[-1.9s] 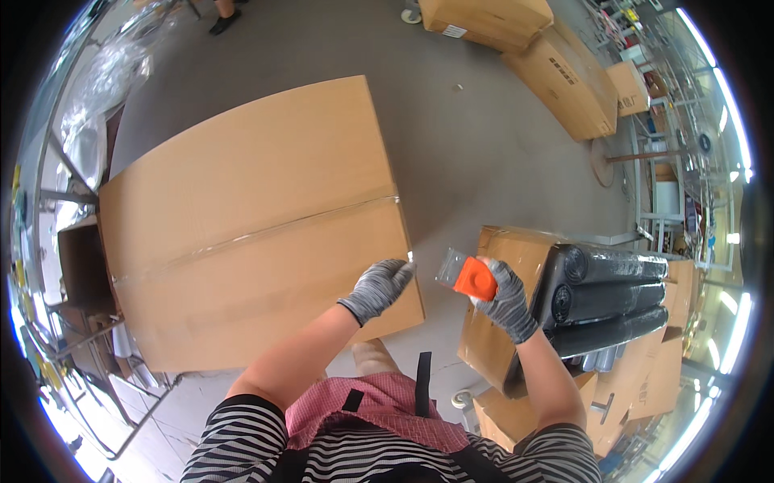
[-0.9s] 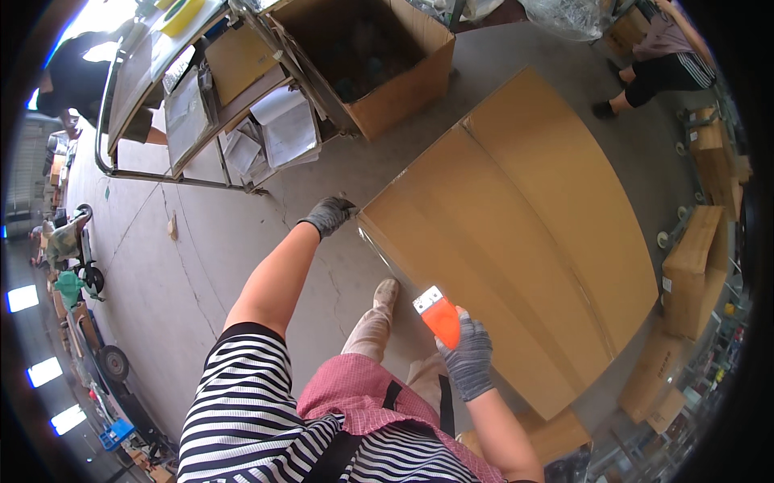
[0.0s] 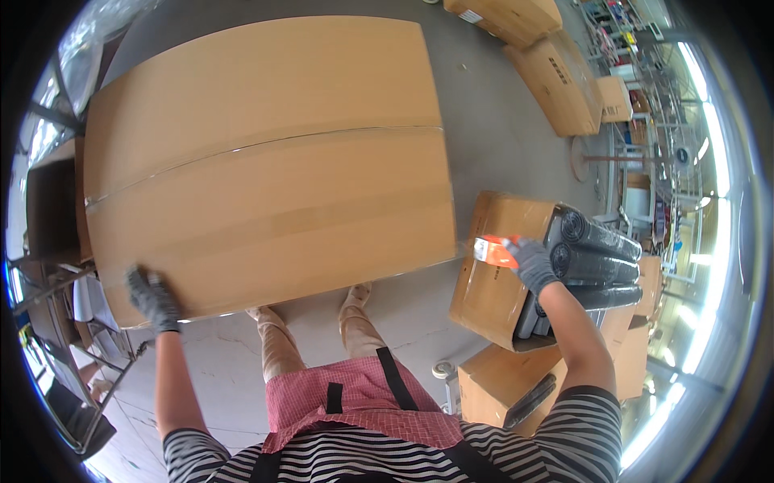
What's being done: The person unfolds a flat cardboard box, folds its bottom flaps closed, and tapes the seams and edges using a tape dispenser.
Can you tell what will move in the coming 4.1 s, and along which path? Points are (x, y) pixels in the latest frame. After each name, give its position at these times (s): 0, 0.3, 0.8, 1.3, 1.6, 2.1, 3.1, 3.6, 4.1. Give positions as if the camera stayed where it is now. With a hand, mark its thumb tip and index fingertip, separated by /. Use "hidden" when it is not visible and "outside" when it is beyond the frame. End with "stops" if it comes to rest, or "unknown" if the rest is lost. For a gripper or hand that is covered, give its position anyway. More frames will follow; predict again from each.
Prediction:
large cardboard box: (266, 163) (266, 163) (266, 163) (266, 163) (253, 152) (327, 129) (345, 141) stops
orange tape dispenser: (497, 251) (474, 242) (460, 299) (406, 334) (355, 302) (461, 291) (289, 177) (265, 157) (427, 323)
left hand: (153, 275)/(134, 267) (439, 255)/(444, 226) (390, 293)/(406, 257) (114, 322)/(95, 297) (121, 315)/(140, 318) (313, 361)/(305, 366) (190, 71)/(192, 77) (229, 69)/(219, 78) (225, 51)/(211, 44)
right hand: (518, 264)/(511, 242) (491, 250)/(481, 230) (466, 308)/(462, 288) (408, 345)/(406, 324) (363, 313)/(370, 296) (458, 320)/(469, 289) (283, 207)/(314, 164) (267, 180)/(295, 147) (436, 341)/(442, 322)

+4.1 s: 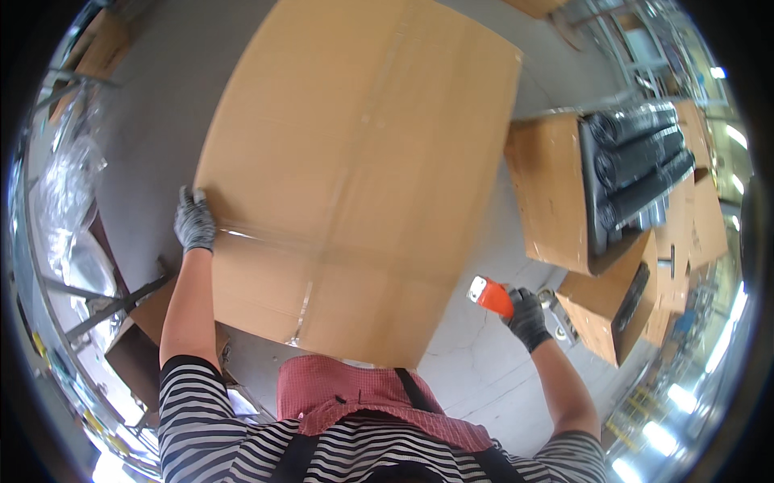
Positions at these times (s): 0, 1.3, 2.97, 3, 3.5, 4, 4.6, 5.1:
large cardboard box: (357, 169) (357, 169) (357, 169) (357, 169) (357, 169) (353, 158) (406, 194) (406, 194)
orange tape dispenser: (492, 297) (420, 356) (439, 356) (439, 356) (429, 383) (374, 374) (438, 420) (407, 384)
left hand: (199, 190)/(185, 189) (390, 347)/(398, 344) (316, 307)/(303, 283) (346, 317)/(339, 291) (349, 339)/(370, 326) (191, 267)/(188, 263) (372, 380)/(371, 386) (401, 348)/(397, 355)
right hand: (506, 310)/(505, 291) (419, 370)/(430, 345) (452, 366)/(453, 348) (451, 365)/(452, 347) (432, 389)/(438, 374) (375, 387)/(387, 369) (425, 433)/(453, 418) (393, 399)/(430, 383)

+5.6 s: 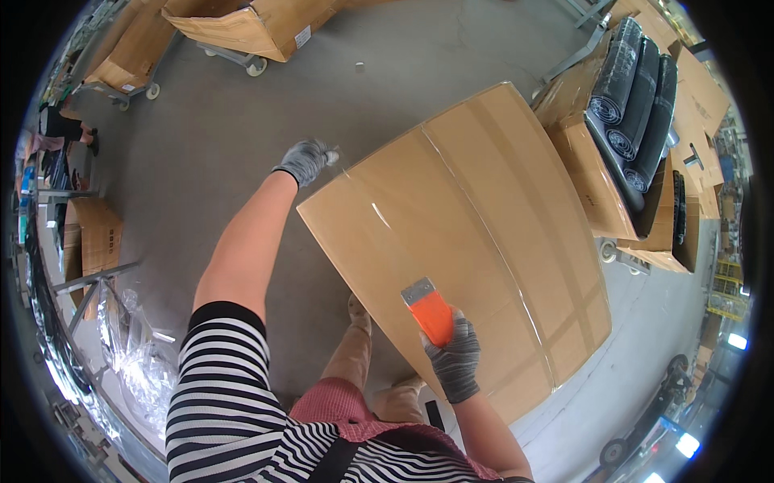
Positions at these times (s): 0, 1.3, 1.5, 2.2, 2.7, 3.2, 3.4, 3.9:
orange tape dispenser: (431, 314) (497, 417) (505, 428) (477, 428) (369, 348) (341, 309) (342, 314) (482, 466)
left hand: (336, 156)/(326, 161) (490, 428)/(499, 419) (492, 429)/(493, 413) (479, 417)/(476, 422) (302, 248)/(300, 245) (293, 193)/(293, 190) (313, 194)/(314, 193) (298, 163)/(278, 153)
right hand: (426, 338)/(451, 314) (498, 427)/(508, 413) (498, 441)/(510, 431) (471, 434)/(489, 425) (363, 369)/(389, 349) (339, 330)/(364, 305) (345, 343)/(367, 316) (480, 476)/(491, 466)

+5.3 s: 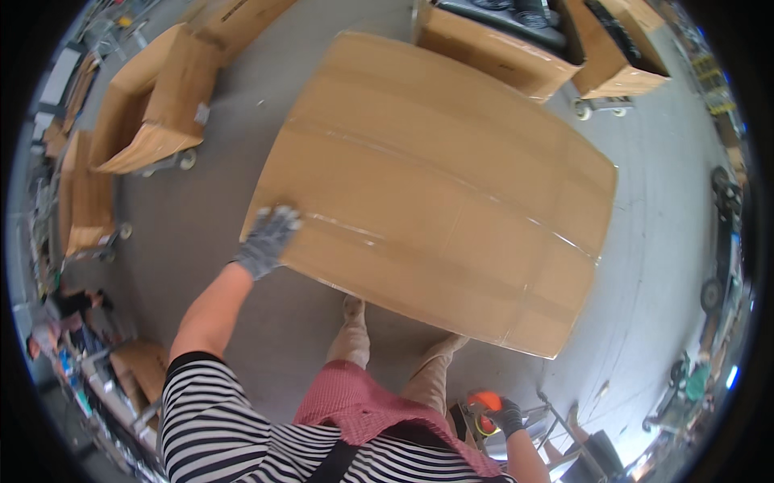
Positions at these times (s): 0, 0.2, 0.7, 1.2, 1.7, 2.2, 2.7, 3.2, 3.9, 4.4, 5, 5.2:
large cardboard box: (441, 187) (441, 187) (480, 222) (508, 259) stops
orange tape dispenser: (485, 406) (455, 383) (487, 394) (502, 423) (479, 329) (467, 226) (465, 273) (468, 393) (466, 439) (438, 389) (368, 248) (369, 249)
left hand: (280, 246)/(295, 222) (202, 209)/(202, 199) (321, 289)/(341, 310) (491, 372)/(473, 392) (471, 302)/(463, 307) (444, 140)/(440, 138) (476, 145)/(462, 129) (495, 218)/(507, 187) (480, 387)/(498, 375) (442, 365)/(433, 368) (364, 153)/(362, 153) (382, 149)/(383, 143)
right hand: (481, 414)/(493, 403) (452, 393)/(467, 377) (475, 409)/(500, 395) (485, 435)/(517, 423) (461, 348)/(500, 330) (456, 246)/(489, 234) (456, 301)/(484, 285) (463, 409)/(482, 397) (449, 440)/(475, 445) (418, 395)/(456, 395) (354, 275)/(392, 261) (352, 270)/(388, 260)

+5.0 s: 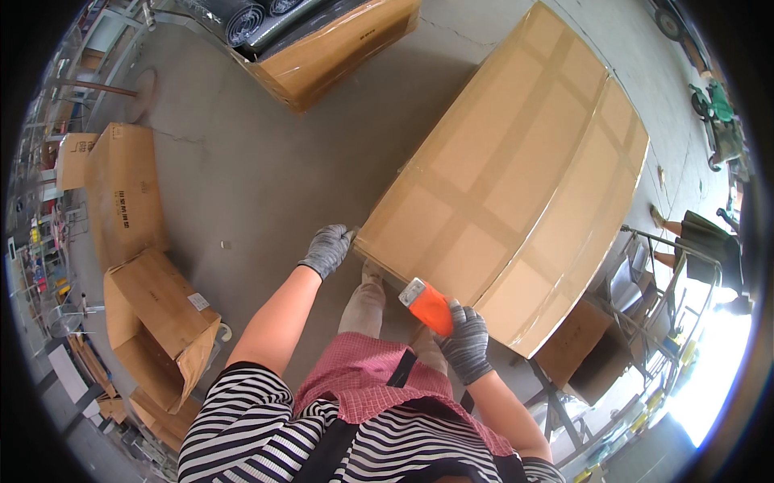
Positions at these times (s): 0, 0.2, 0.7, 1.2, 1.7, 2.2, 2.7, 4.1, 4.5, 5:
large cardboard box: (520, 187) (520, 187) (520, 187) (520, 187) (520, 187) (520, 187) (520, 187) (510, 225) (505, 286) (503, 241)
orange tape dispenser: (428, 307) (429, 306) (535, 369) (525, 359) (514, 400) (520, 409) (506, 374) (441, 368) (357, 377) (377, 359)
left hand: (349, 235)/(345, 234) (357, 219)/(351, 210) (353, 184)/(341, 184) (435, 272)/(436, 257) (523, 333)/(508, 321) (528, 387)/(517, 391) (543, 343)/(541, 334) (407, 276)/(397, 273) (411, 364)/(390, 363) (512, 122)/(513, 107)
right hand: (436, 332)/(452, 301) (432, 331)/(448, 301) (542, 382)/(546, 368) (522, 373)/(533, 361) (507, 407)/(518, 400) (509, 417)/(528, 411) (503, 383)/(503, 372) (436, 378)/(439, 366) (353, 383)/(359, 373) (366, 367)/(365, 360)

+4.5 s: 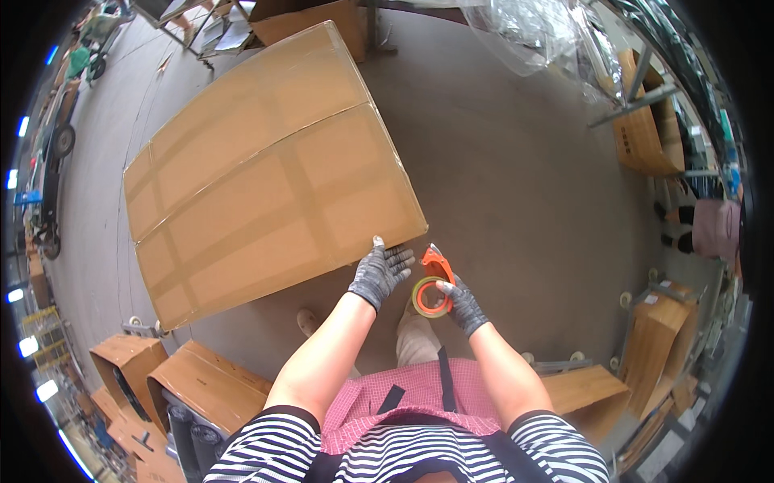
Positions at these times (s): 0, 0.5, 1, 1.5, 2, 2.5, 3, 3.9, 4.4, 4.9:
large cardboard box: (272, 181) (280, 178) (298, 175) (371, 177) (398, 196) (400, 176) (411, 263) (405, 262) (367, 297) (353, 267)
orange tape dispenser: (435, 278) (402, 267) (432, 250) (405, 377) (374, 377) (380, 371) (274, 385) (259, 360) (217, 232) (242, 150)
left hand: (375, 235)/(401, 247) (176, 279)/(173, 279) (170, 297)/(187, 296) (342, 332)/(354, 345) (373, 344)/(368, 363) (244, 202)/(250, 205) (284, 338)/(280, 339) (367, 79)/(369, 74) (277, 159)/(279, 159) (263, 180)/(286, 178)
right hand: (440, 283)/(437, 272) (414, 277)/(412, 277) (431, 258)/(429, 256) (408, 386)/(408, 378) (373, 386)/(371, 375) (380, 380)/(380, 373) (270, 393)/(277, 382) (248, 364)/(253, 357) (215, 244)/(226, 241) (242, 143)/(251, 147)

